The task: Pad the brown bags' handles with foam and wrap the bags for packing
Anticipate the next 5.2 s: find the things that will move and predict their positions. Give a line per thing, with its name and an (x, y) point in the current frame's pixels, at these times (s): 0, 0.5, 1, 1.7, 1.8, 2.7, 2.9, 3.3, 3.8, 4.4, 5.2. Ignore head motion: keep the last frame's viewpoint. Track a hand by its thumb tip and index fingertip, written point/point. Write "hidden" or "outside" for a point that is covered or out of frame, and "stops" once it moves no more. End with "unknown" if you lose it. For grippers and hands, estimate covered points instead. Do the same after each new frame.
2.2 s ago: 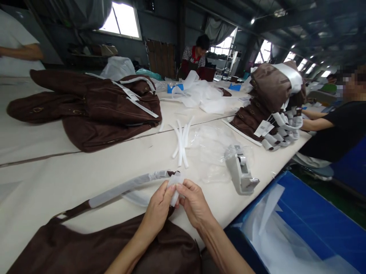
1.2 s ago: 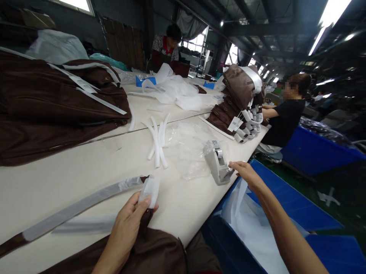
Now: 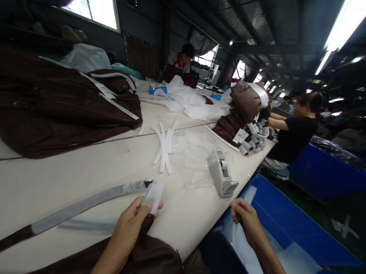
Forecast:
brown shoulder bag: (134, 260) outside outside outside outside outside outside outside outside outside outside
small white foam piece: (153, 196) (158, 199) (158, 198) (154, 199) (152, 199) (155, 196) (155, 195) (164, 179) (157, 186) (149, 186) (149, 182)
left hand: (155, 200)/(154, 200) (154, 204)/(156, 207) (150, 208)/(154, 208) (141, 206)/(151, 208) (137, 206)/(151, 207) (143, 204)/(149, 194) (146, 209)/(151, 195) (106, 212)/(107, 204) outside (49, 240)/(46, 245) (82, 224)/(66, 254)
right hand: (231, 200)/(234, 208) (156, 207)/(163, 213) (151, 207)/(164, 211) (151, 212)/(156, 213) (146, 213)/(150, 214) (148, 200)/(143, 207) (145, 204)/(143, 206) (142, 199)/(147, 198) (144, 227)/(144, 207) (120, 250)/(115, 233) (198, 168)/(194, 166)

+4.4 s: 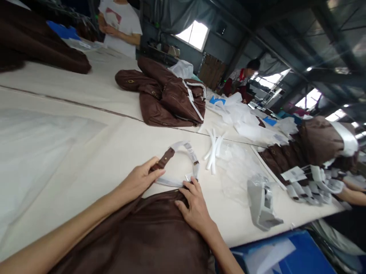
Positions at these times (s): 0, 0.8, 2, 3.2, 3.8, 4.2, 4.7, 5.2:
brown shoulder bag: (149, 240) (174, 216) (131, 257) (125, 267) (132, 257) (136, 254) (147, 244) (154, 234)
small white foam piece: hidden hidden (168, 182) (148, 178) (151, 172) (148, 171) (150, 171) (151, 173)
left hand: (165, 170)/(159, 172) (169, 172)/(156, 184) (151, 170)/(152, 173) (143, 167)/(141, 169) (148, 172)/(145, 168) (148, 171)/(147, 170) (155, 175)/(152, 171) (152, 185)/(153, 171)
right hand: (177, 203)/(176, 190) (240, 180)/(235, 176) (169, 170)/(172, 172) (155, 176)/(157, 174) (167, 175)/(165, 162) (154, 174)/(155, 173) (154, 173)/(158, 173) (155, 171)/(160, 170)

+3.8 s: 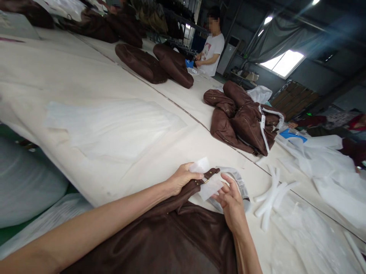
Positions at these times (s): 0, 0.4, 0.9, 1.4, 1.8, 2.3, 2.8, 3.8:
brown shoulder bag: (172, 245) (175, 246) (184, 245) (190, 241) (196, 243) (187, 242) (178, 241) (195, 245)
small white foam piece: (207, 179) (206, 176) (206, 177) (206, 180) (209, 183) (209, 186) (209, 188) (208, 181)
left hand: (207, 178)/(204, 172) (207, 178)/(204, 175) (212, 184)/(208, 178) (205, 191)/(208, 178) (208, 198)/(210, 185) (209, 197)/(209, 186) (206, 195)/(207, 185) (211, 181)/(208, 188)
right hand: (219, 191)/(221, 176) (210, 183)/(210, 182) (208, 180)/(211, 183) (209, 180)/(214, 181) (212, 192)/(216, 183) (215, 189)/(217, 185) (216, 187)/(211, 190) (211, 185)/(212, 191)

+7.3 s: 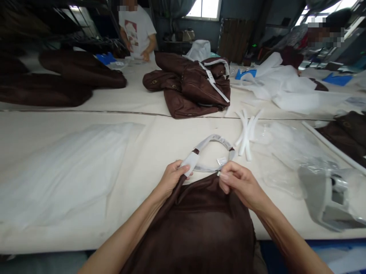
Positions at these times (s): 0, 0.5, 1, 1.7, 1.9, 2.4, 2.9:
brown shoulder bag: (197, 228) (195, 223) (201, 221) (203, 209) (205, 206) (204, 217) (198, 226)
small white foam piece: (189, 164) (187, 163) (186, 162) (187, 163) (189, 165) (191, 164) (175, 155)
left hand: (192, 167)/(191, 169) (189, 166)/(189, 169) (188, 163)/(187, 171) (189, 164)/(189, 168) (190, 164)/(192, 163) (194, 165)/(193, 170) (177, 156)/(178, 159)
right hand: (223, 176)/(226, 181) (188, 165)/(196, 172) (191, 169)/(194, 172) (186, 166)/(188, 168) (186, 164)/(186, 164) (198, 153)/(196, 160) (237, 172)/(239, 180)

